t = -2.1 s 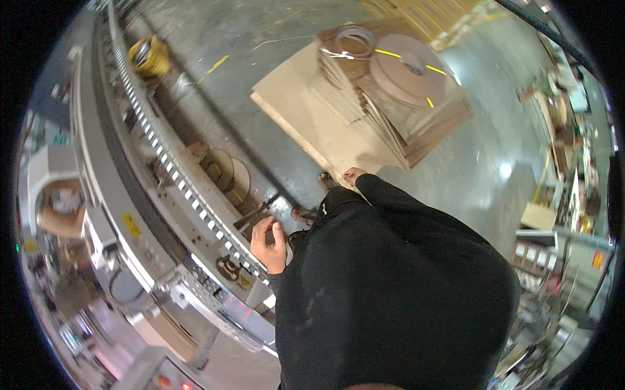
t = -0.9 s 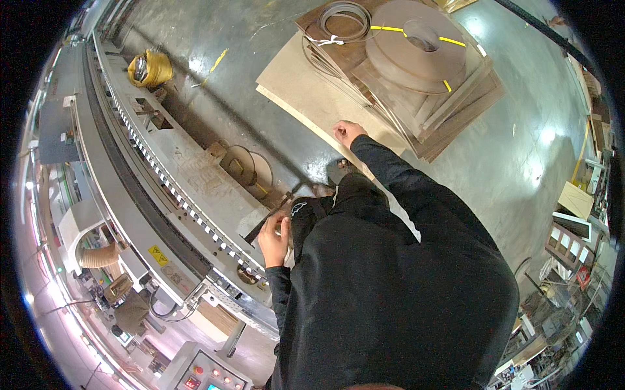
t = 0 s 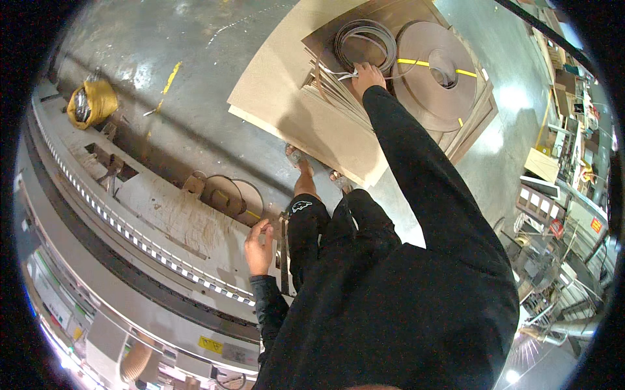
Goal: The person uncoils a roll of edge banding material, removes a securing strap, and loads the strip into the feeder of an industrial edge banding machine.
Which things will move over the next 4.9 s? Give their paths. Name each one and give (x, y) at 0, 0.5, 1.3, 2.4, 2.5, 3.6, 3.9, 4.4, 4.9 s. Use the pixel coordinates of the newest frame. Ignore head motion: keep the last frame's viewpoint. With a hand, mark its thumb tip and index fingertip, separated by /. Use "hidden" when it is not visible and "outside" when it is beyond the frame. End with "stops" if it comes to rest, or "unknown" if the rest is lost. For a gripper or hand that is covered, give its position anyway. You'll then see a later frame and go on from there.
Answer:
small brown edge banding coil: (365, 47) (366, 45) (408, 127) (434, 245) (433, 246) (439, 255) (443, 256) (436, 256) (429, 255)
white tie strap: (344, 74) (345, 75) (430, 143) (455, 237) (452, 234) (464, 235) (465, 237) (455, 240) (447, 243)
left hand: (269, 228)/(265, 221) (259, 202)/(257, 195) (336, 218)/(329, 205) (413, 255)/(405, 244) (411, 253)/(400, 243) (418, 260)/(409, 249) (419, 264)/(410, 250) (417, 259)/(403, 249) (411, 265)/(399, 243)
right hand: (355, 76)/(356, 63) (359, 74)/(361, 64) (433, 140)/(427, 128) (449, 231)/(443, 225) (448, 234)/(438, 222) (452, 238)/(437, 231) (449, 239)/(439, 245) (443, 233)/(436, 238) (447, 231)/(445, 240)

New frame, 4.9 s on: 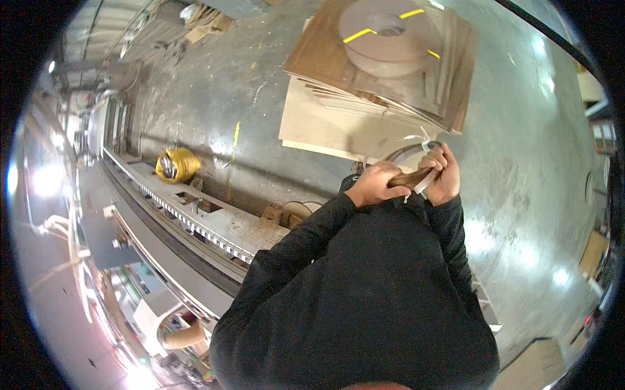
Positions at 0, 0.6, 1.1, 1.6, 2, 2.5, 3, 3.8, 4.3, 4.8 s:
small brown edge banding coil: (410, 166) (364, 141) (367, 160) (419, 178) (444, 192) (456, 224) (473, 217) (478, 234) (493, 206) (415, 157)
white tie strap: (426, 143) (359, 114) (372, 127) (438, 131) (472, 149) (475, 190) (481, 213) (486, 235) (502, 201) (422, 172)
left hand: (409, 193)/(396, 178) (357, 180)/(351, 162) (353, 196)/(348, 179) (373, 199)/(382, 156) (381, 133)/(415, 167) (447, 174)/(462, 208) (462, 222)/(454, 220) (452, 244)/(464, 225) (429, 187)/(426, 170) (410, 187)/(415, 159)
right hand: (442, 143)/(443, 152) (403, 120)/(397, 129) (409, 169)/(396, 168) (456, 204)/(444, 207) (481, 220)/(471, 222) (488, 239)/(475, 242) (481, 242)/(478, 239) (474, 225)/(468, 209) (491, 203)/(485, 208) (407, 180)/(408, 174)

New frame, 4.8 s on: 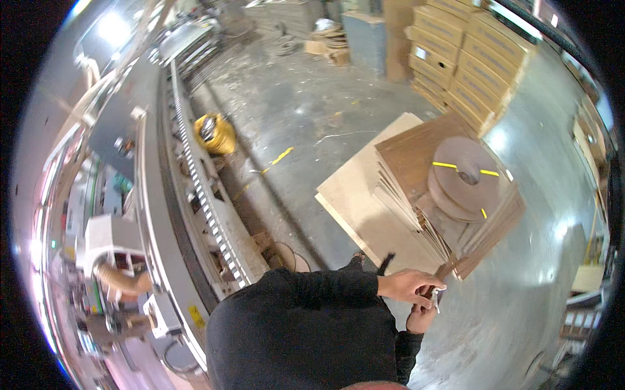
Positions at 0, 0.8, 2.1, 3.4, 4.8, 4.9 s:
small brown edge banding coil: (435, 283) (439, 333) outside outside outside outside
white tie strap: (436, 295) (443, 332) outside hidden outside outside
left hand: (427, 302)/(440, 285) (446, 330)/(452, 324) outside unknown
right hand: (420, 295)/(421, 291) (435, 335)/(436, 327) outside outside outside outside

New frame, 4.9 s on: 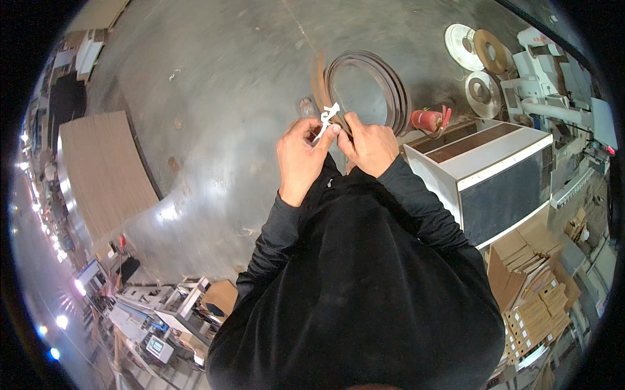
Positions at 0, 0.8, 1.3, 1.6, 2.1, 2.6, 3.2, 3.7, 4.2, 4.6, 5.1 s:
small brown edge banding coil: (365, 96) outside outside outside hidden hidden hidden hidden hidden hidden hidden
white tie strap: (327, 119) outside outside outside hidden hidden hidden hidden hidden hidden hidden
left hand: (332, 127)/(320, 126) outside outside outside unknown
right hand: (340, 133)/(351, 124) outside outside outside unknown

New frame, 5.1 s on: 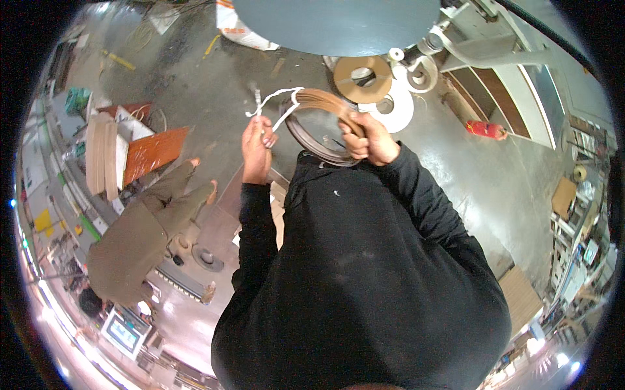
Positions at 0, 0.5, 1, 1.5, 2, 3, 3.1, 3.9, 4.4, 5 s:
small brown edge banding coil: (325, 127) (328, 120) (343, 122) (380, 95) (398, 48) (370, 8) stops
white tie strap: (276, 101) (274, 92) (307, 106) (180, 151) (221, 195) (241, 54) (254, 46) outside (324, 18) outside
left hand: (254, 117)/(266, 123) (246, 113)/(232, 110) (293, 121)/(290, 111) (164, 178)/(168, 172) (197, 206)/(196, 197) (236, 63)/(241, 57) (258, 55)/(263, 51) outside outside outside
right hand: (352, 111)/(347, 130) (359, 129)/(358, 144) (348, 156)/(353, 145) (402, 109)/(396, 116) (440, 44)/(424, 57) (331, 51)/(345, 21) (322, 57)/(337, 22) outside (314, 13)/(318, 16) outside

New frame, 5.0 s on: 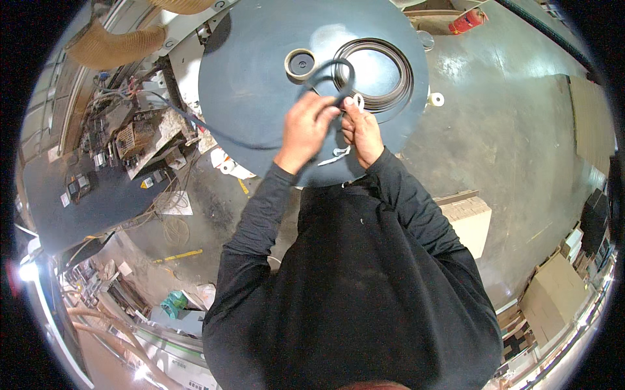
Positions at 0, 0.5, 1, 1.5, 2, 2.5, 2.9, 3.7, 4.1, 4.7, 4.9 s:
white tie strap: (347, 141) (392, 160) (429, 180) (490, 211) (503, 232) (531, 216) (562, 187) (565, 106) (561, 82) (550, 31) (551, 23)
dark blue edge banding coil: (329, 85) (376, 135) (412, 152) (481, 197) (505, 215) (528, 201) (554, 173) (559, 97) (555, 70) (543, 23) (541, 15)
left hand: (334, 109)/(331, 101) (380, 160)/(369, 150) (413, 178)/(402, 170) (472, 220)/(469, 212) (497, 237)/(497, 228) (523, 219)/(521, 208) (548, 190)/(545, 179) (559, 115)/(556, 107) (557, 87)/(555, 80) (547, 36)/(544, 30) (544, 25)/(540, 19)
right hand: (346, 105)/(333, 112) (400, 130)/(391, 142) (443, 151)/(430, 161) (492, 203)/(485, 208) (510, 220)/(502, 224) (531, 207)/(526, 212) (560, 179)/(557, 186) (564, 102)/(560, 105) (559, 75)/(556, 79) (549, 27)/(546, 32) unknown

